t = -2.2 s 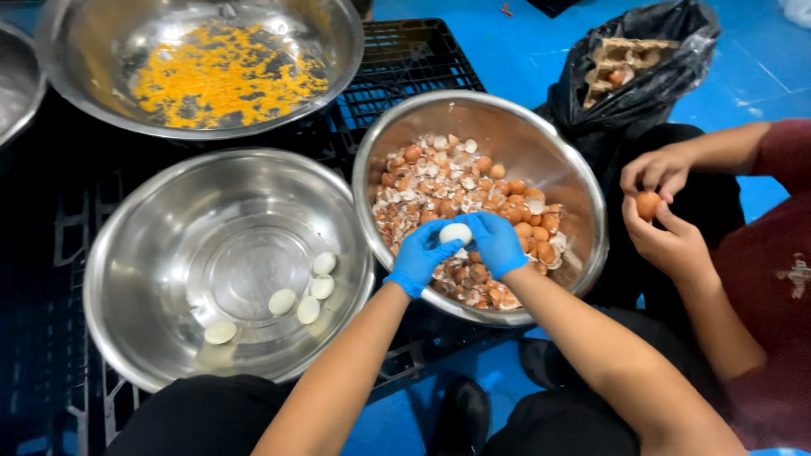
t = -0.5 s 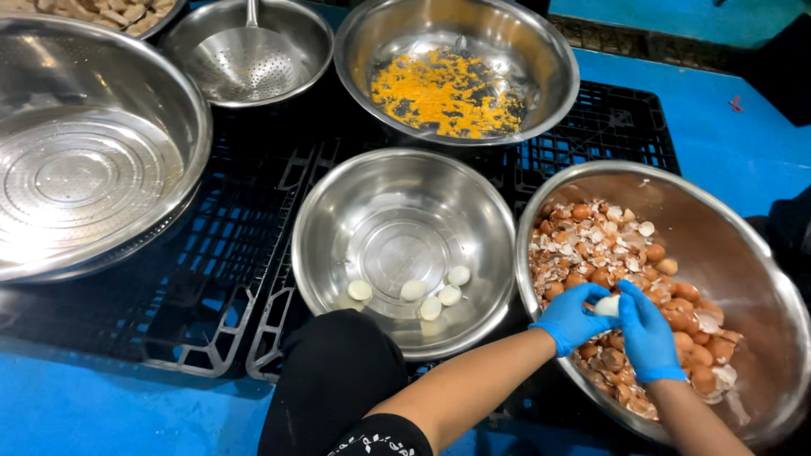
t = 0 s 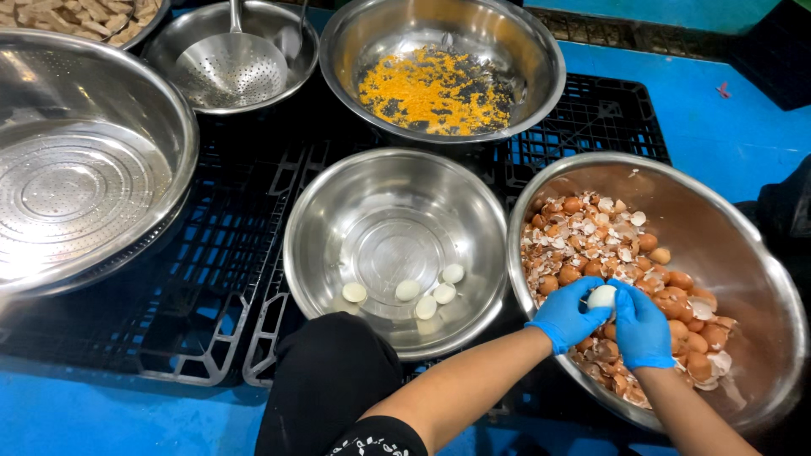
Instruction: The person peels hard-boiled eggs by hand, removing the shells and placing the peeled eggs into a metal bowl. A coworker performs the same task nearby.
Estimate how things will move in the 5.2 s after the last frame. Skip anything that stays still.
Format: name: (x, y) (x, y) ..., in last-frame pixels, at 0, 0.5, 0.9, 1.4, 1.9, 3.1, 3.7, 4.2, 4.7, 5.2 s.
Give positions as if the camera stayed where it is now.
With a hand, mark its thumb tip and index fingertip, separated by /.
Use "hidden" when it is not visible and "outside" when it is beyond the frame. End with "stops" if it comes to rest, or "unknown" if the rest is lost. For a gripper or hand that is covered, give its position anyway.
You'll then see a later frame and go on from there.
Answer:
peeled white boiled egg: (602, 298) (596, 311) (594, 305) (593, 304) (591, 289) (584, 299) (556, 291) (561, 297) (584, 302) (585, 295)
left hand: (612, 313)/(602, 285) (615, 325)/(599, 297) (602, 318)/(597, 296) (592, 316)/(595, 296) (582, 293)/(583, 275) (578, 289)/(579, 284) (556, 277)/(566, 262) (557, 265)/(570, 258) (579, 304)/(574, 267) (586, 312)/(590, 269)
right hand: (618, 294)/(615, 284) (603, 302)/(603, 293) (607, 297)/(606, 292) (610, 290)/(605, 288) (625, 284)/(609, 287) (601, 288)/(592, 283) (599, 297)/(615, 275) (566, 292)/(561, 273) (591, 286)/(581, 282) (591, 293)/(593, 279)

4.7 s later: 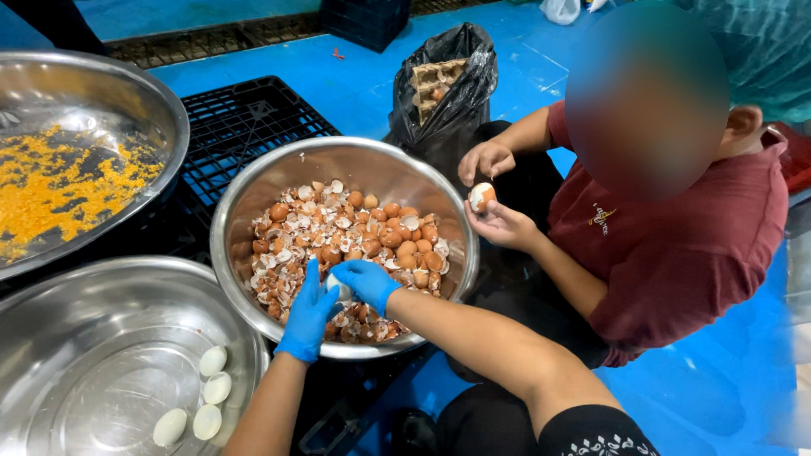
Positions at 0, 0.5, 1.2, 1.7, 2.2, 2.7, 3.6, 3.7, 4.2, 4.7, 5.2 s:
peeled white boiled egg: (337, 286) (330, 283) (321, 277) (169, 371) (155, 393) (137, 419) stops
brown boiled egg: hidden hidden hidden hidden hidden hidden (328, 286) (323, 285) (311, 293) (328, 292) (325, 285)
left hand: (336, 290)/(314, 262) (346, 291)/(323, 256) (327, 280)/(328, 260) (160, 338)/(182, 343) (184, 354)/(171, 350) (286, 384)/(280, 356) (333, 292)/(327, 276) (322, 289)/(316, 273) (316, 301)/(277, 265) (334, 299)/(327, 284) (327, 286)/(320, 284)
right hand: (333, 270)/(327, 270) (335, 276)/(330, 263) (352, 247)/(342, 248) (332, 284)/(318, 280) (334, 326)/(327, 324) (315, 338)/(321, 340) (332, 263)/(333, 296) (329, 264)/(333, 296) (324, 279)/(314, 277) (346, 284)/(340, 277) (333, 277)/(323, 275)

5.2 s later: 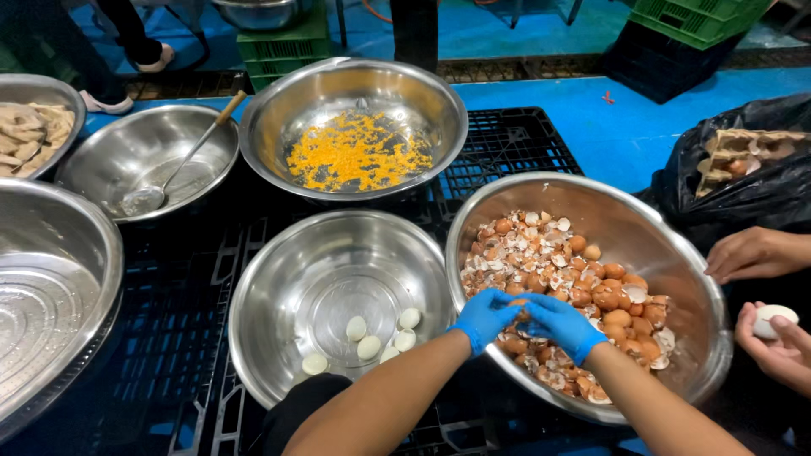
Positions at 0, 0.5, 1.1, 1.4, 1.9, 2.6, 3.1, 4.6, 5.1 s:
brown boiled egg: (518, 308) (509, 305) (503, 309) (500, 305) (499, 299) (507, 304) (509, 302) (492, 295) (495, 299)
left hand: (521, 310)/(513, 304) (514, 313)/(514, 294) (498, 308)/(502, 296) (493, 303)/(497, 295) (490, 295)/(494, 287) (495, 299)/(500, 293) (510, 306)/(509, 297) (494, 300)/(491, 281) (495, 306)/(492, 292)
right hand: (530, 305)/(518, 298) (520, 302)/(513, 292) (513, 304)/(507, 293) (508, 302)/(504, 292) (512, 298)/(505, 282) (526, 303)/(520, 289) (524, 305)/(515, 293) (513, 294)/(507, 288) (502, 300)/(498, 288)

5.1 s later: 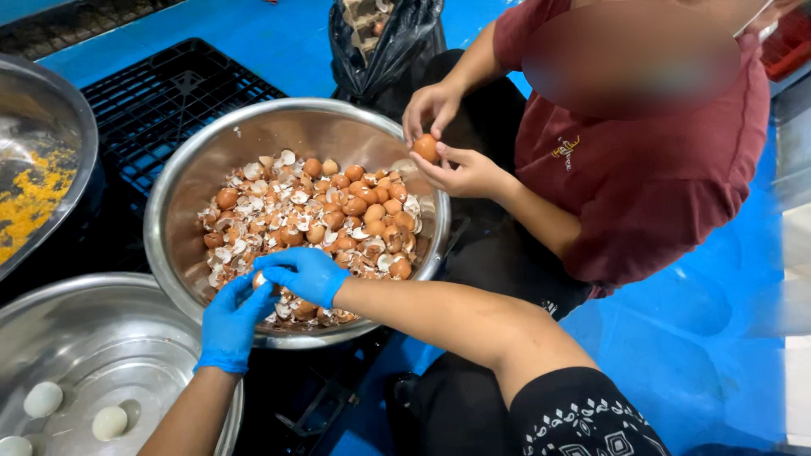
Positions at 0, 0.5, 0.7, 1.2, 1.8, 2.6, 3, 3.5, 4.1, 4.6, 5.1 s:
brown boiled egg: (262, 280) (267, 283) (267, 283) (276, 283) (287, 278) (273, 266) (276, 267) (280, 261) (267, 264) (285, 264) (280, 263)
left hand: (265, 287)/(257, 273) (270, 289)/(268, 278) (271, 287)/(271, 278) (276, 284)/(277, 277) (287, 283)/(282, 270) (273, 270)/(267, 253) (288, 269)/(281, 255) (289, 270)/(272, 242) (282, 271)/(261, 252) (276, 263)/(282, 253) (281, 267)/(276, 248)
right hand: (266, 278)/(258, 267) (271, 279)/(263, 270) (271, 275)/(266, 267) (274, 270)/(271, 270) (288, 253)/(283, 250) (283, 269)/(269, 253) (287, 260)/(279, 253) (296, 239)/(288, 242) (290, 260)/(276, 247) (291, 255)/(282, 247) (289, 247)/(284, 245)

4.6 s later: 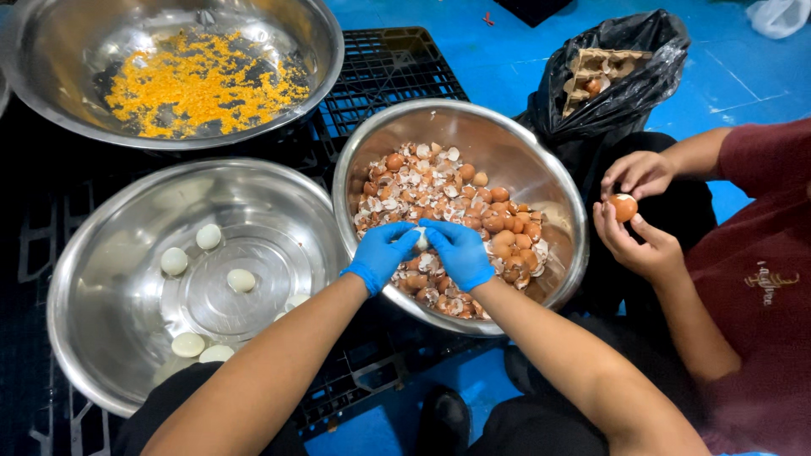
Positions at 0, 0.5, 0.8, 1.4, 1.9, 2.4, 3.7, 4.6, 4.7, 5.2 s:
right hand: (429, 234)/(423, 223) (432, 226)/(427, 222) (436, 225)/(433, 216) (424, 236)/(421, 218) (430, 237)/(425, 223) (435, 230)/(429, 218) (440, 234)/(434, 222) (418, 238)/(409, 227) stops

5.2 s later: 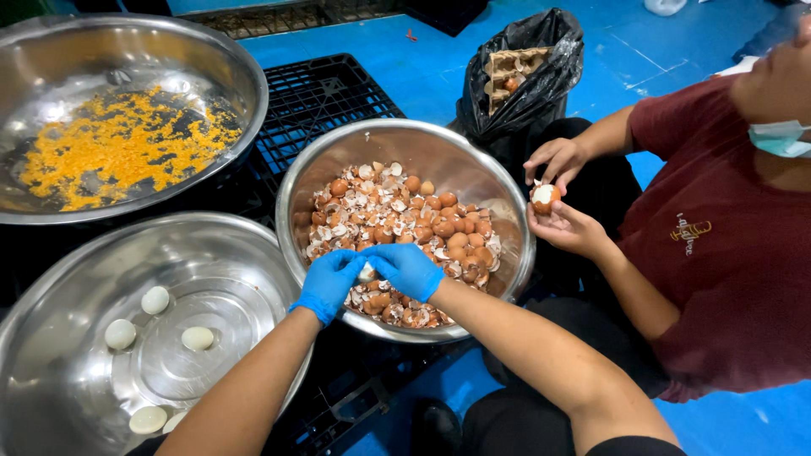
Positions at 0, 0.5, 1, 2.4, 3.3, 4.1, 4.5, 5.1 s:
left hand: (362, 260)/(365, 260) (367, 254)/(370, 244) (368, 253)/(369, 243) (369, 254)/(363, 239) (380, 268)/(372, 260) (367, 254)/(368, 247) (361, 249)/(365, 247) (385, 272)/(376, 256)
right hand: (371, 263)/(362, 255) (385, 243)/(376, 242) (377, 252)/(367, 242) (377, 254)/(367, 238) (380, 265)/(368, 251) (380, 252)/(374, 241) (381, 254)/(371, 240) (382, 253)/(375, 253)

